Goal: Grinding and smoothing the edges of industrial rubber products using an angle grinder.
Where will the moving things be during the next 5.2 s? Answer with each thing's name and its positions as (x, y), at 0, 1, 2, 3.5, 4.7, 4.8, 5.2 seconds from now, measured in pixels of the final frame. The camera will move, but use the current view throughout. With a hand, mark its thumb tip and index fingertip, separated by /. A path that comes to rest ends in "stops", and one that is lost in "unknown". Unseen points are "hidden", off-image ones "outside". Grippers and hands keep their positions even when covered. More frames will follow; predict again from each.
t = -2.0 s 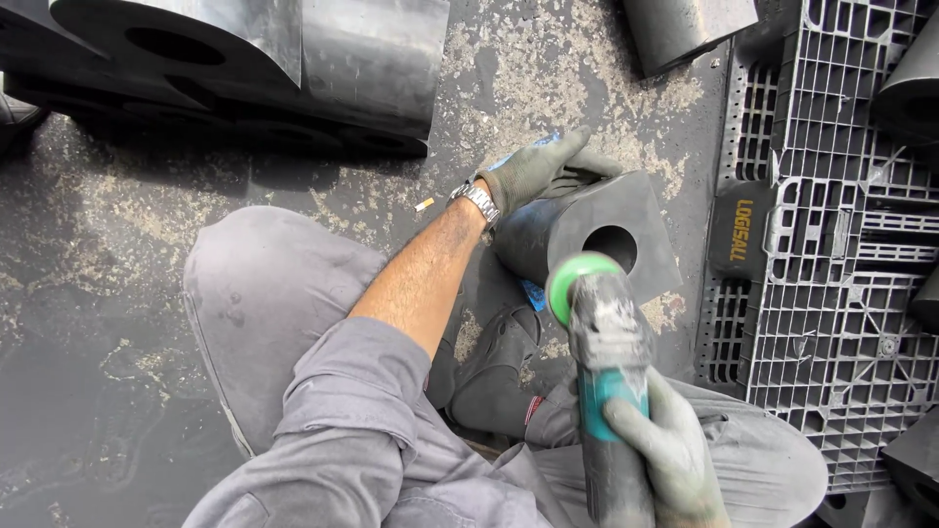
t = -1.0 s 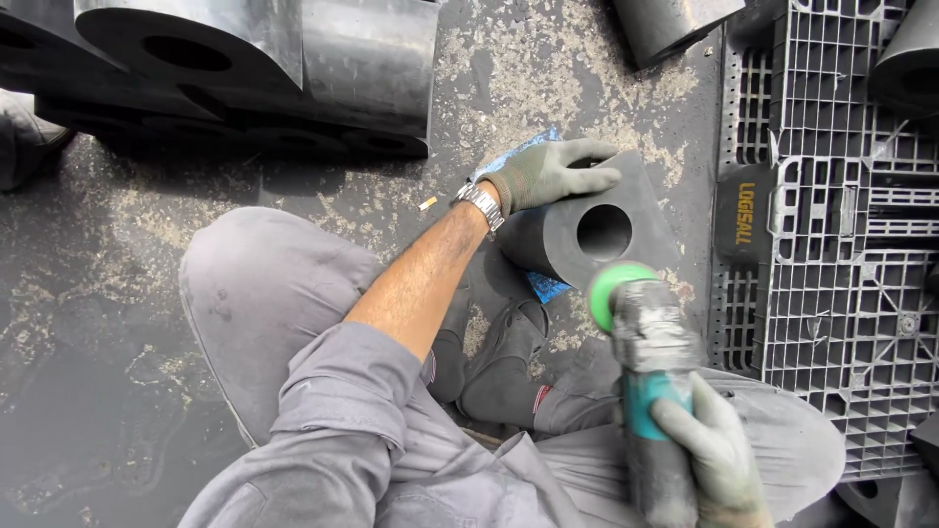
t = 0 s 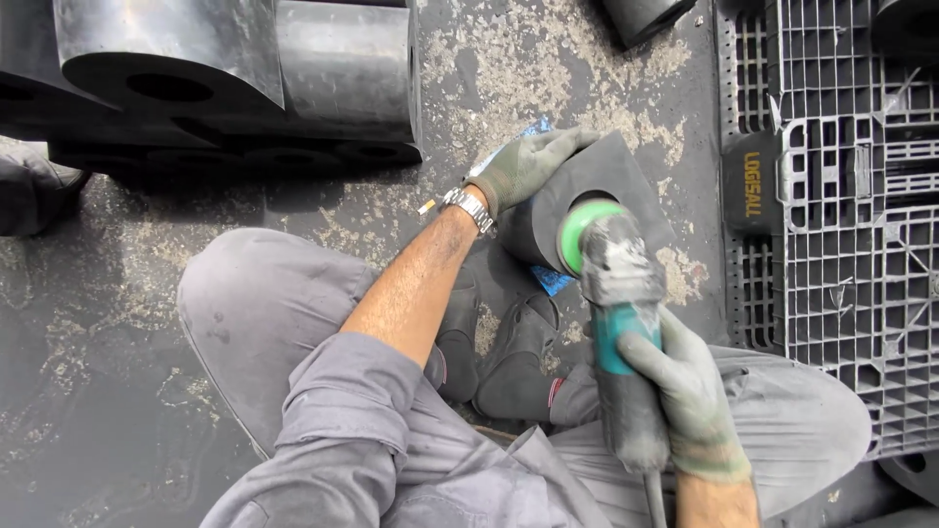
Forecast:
teal angle grinder with green disc: (625, 330) (715, 349) (697, 363) (701, 333) (683, 348) (689, 386) (679, 379)
black D-shaped rubber block with hole: (575, 202) (590, 217) (585, 213) (578, 213) (585, 218) stops
left hand: (579, 141)/(597, 144) (586, 142)/(600, 149) (578, 141)/(593, 140) (581, 141)/(585, 143) (606, 175)/(626, 146) (604, 173)/(624, 148) (602, 166)/(621, 149)
right hand: (627, 333)/(609, 311) (722, 352)/(695, 328) (698, 368)/(673, 341) (708, 335)/(685, 317) (697, 332)/(663, 326) (704, 370)/(668, 365) (691, 361)/(661, 355)

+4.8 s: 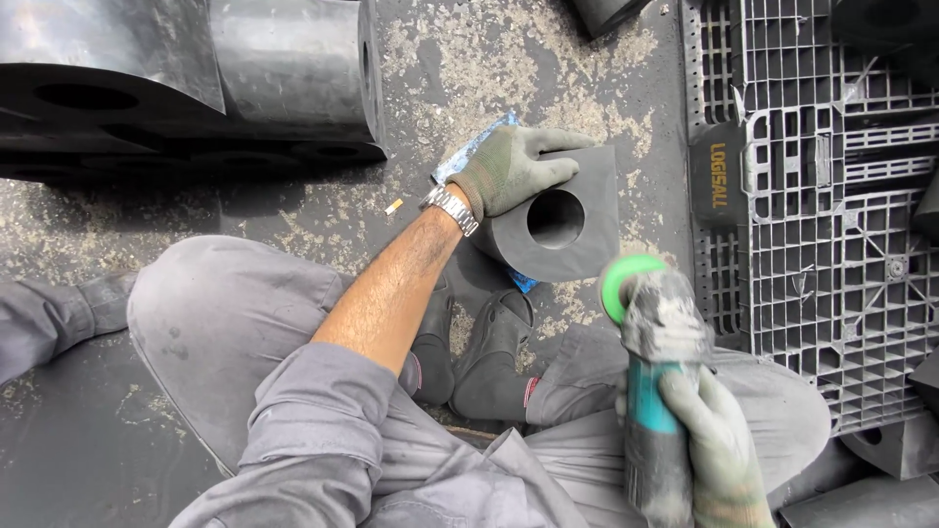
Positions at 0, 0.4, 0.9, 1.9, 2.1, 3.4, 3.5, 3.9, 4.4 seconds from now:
teal angle grinder with green disc: (659, 387) (649, 380) (654, 358) (612, 364) (659, 374) (597, 326) (640, 355) (755, 390) (725, 407)
black D-shaped rubber block with hole: (550, 219) (548, 221) (547, 219) (547, 210) (547, 215) (535, 215) (535, 215) (570, 212) (546, 225)
left hand: (568, 173)/(586, 146) (565, 166)/(584, 147) (564, 160)/(581, 146) (563, 155)/(580, 145) (563, 157)/(580, 145) (488, 101)/(538, 129) (480, 100)/(524, 123) (593, 261)/(582, 199) (586, 303)/(549, 247)
right hand: (672, 372)/(637, 366) (659, 362)/(631, 355) (658, 343)/(633, 333) (615, 355)/(602, 342) (662, 358)/(637, 353) (594, 316)/(581, 307) (642, 340)/(618, 332) (813, 396)/(743, 352) (765, 403)/(703, 378)

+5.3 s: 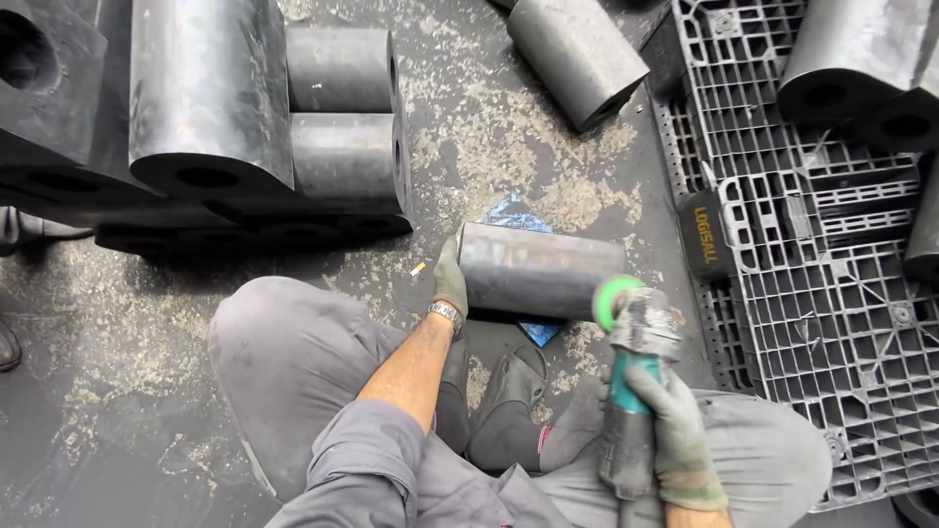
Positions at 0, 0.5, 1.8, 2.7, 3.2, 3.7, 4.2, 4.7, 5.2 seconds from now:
teal angle grinder with green disc: (637, 377) (501, 286) (497, 260) (535, 271) (547, 268) (570, 264) (739, 282) (799, 349) (778, 334)
black D-shaped rubber block with hole: (540, 273) (549, 269) (550, 270) (546, 263) (536, 260) (531, 258) (534, 254) (520, 262) (511, 260)
left hand: (452, 237)/(471, 246) (492, 285)/(469, 267) (496, 285)/(472, 273) (499, 279)/(474, 262) (498, 275)/(474, 257) (495, 273)/(465, 252) (497, 267)/(471, 247) (611, 302)/(613, 290) (575, 311)/(576, 298)
right hand: (636, 372)/(617, 368) (486, 282)/(489, 280) (484, 249)/(485, 255) (527, 259)/(525, 263) (538, 252)/(536, 262) (563, 246)/(557, 256) (770, 262)/(729, 257) (841, 349)/(789, 329) (800, 324)/(762, 313)

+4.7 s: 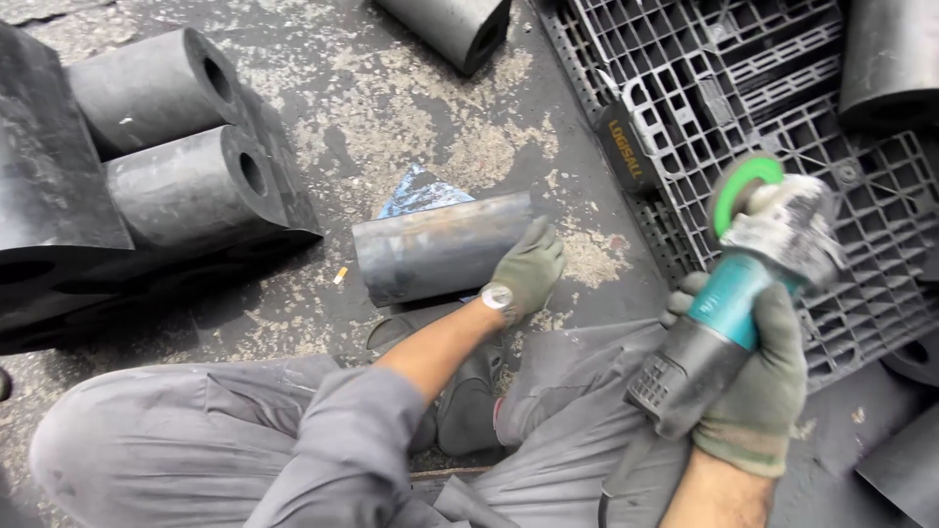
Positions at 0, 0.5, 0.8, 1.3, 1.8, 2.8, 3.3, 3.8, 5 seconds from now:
teal angle grinder with green disc: (738, 298) (707, 287) (682, 283) (684, 289) (673, 296) (653, 288) (669, 294) (671, 294) (884, 353)
black D-shaped rubber block with hole: (445, 249) (425, 256) (391, 274) (312, 258) (344, 278) stops
left hand: (553, 267)/(553, 253) (509, 293)/(507, 278) (440, 337)/(432, 300) (358, 277)/(320, 259) (380, 237)/(304, 200) (409, 233)/(347, 187) (450, 250)/(429, 198) (623, 391)/(595, 351) (735, 458)/(738, 422)
right hand: (783, 293)/(726, 273) (726, 274)/(690, 262) (701, 278)/(672, 263) (692, 278)/(678, 260) (673, 283)/(663, 273) (653, 274)/(641, 265) (672, 277)/(658, 268) (683, 287)/(654, 271) (910, 369)/(860, 338)

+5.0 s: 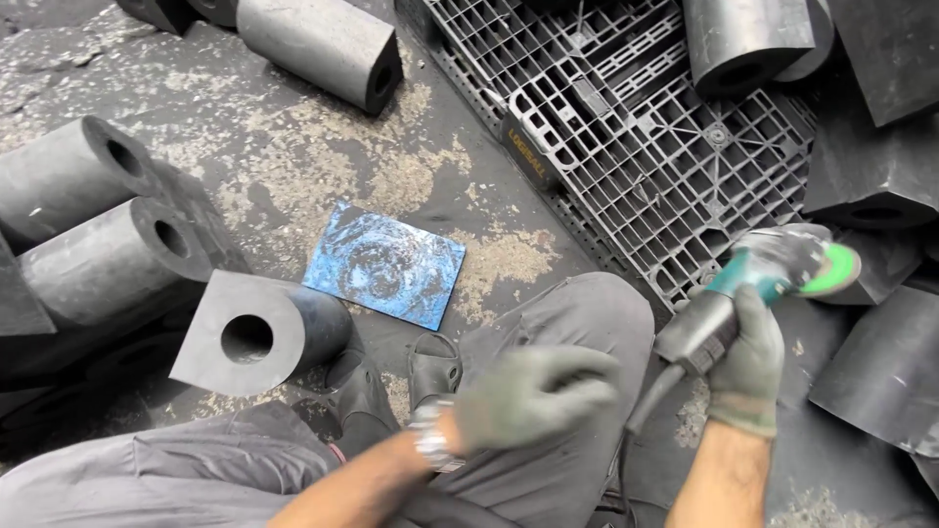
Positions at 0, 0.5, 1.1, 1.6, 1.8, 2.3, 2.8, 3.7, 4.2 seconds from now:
teal angle grinder with green disc: (745, 282) (710, 283) (713, 268) (705, 272) stops
black D-shaped rubber block with hole: (261, 334) (255, 339) (252, 318) (272, 313) (253, 315) (262, 283) (36, 172) (56, 199) (56, 199)
left hand: (605, 398)/(613, 368) (230, 315)/(218, 293) (298, 332)/(250, 330) (323, 337)/(287, 332) (292, 319)/(251, 321) (240, 334)/(181, 358) (97, 251)/(112, 228) (330, 254)/(311, 239) (386, 295)/(384, 282)
right hand: (756, 287)/(725, 275) (674, 286)/(725, 302) (683, 276)/(727, 296) (479, 234)/(478, 215) (371, 309)/(394, 329) (344, 264)/(300, 279) (63, 220)/(121, 153) (367, 153)/(378, 163) (372, 81)/(395, 91)

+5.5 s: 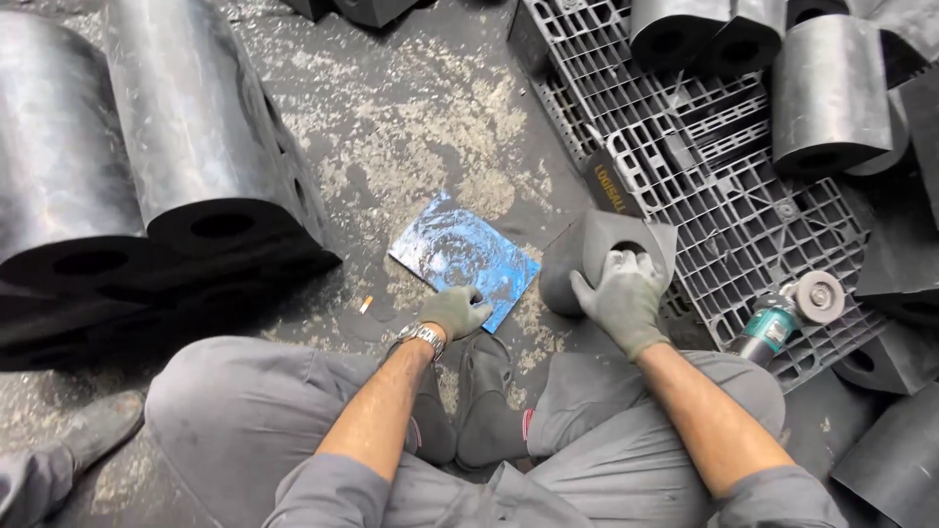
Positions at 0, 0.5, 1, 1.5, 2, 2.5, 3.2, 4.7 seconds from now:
black D-shaped rubber block with hole: (609, 261) (628, 254) (476, 248) (527, 238) (534, 240) (515, 239) (501, 236) (494, 243)
worn blue square board: (464, 258) (469, 265) (416, 245) (493, 269) stops
left hand: (489, 307)/(478, 298) (487, 305)/(473, 294) (429, 273)/(426, 264) (486, 233)/(471, 224) (502, 184)/(491, 166) (478, 244)/(460, 235) (501, 274)/(442, 233) (448, 196)/(433, 179)
right hand: (571, 276)/(612, 265) (618, 249)/(665, 256) (429, 280)/(461, 262) (509, 288)/(529, 246) (525, 266)/(544, 243) (523, 213)/(533, 214) (518, 213)/(538, 181) (747, 323)/(815, 355)

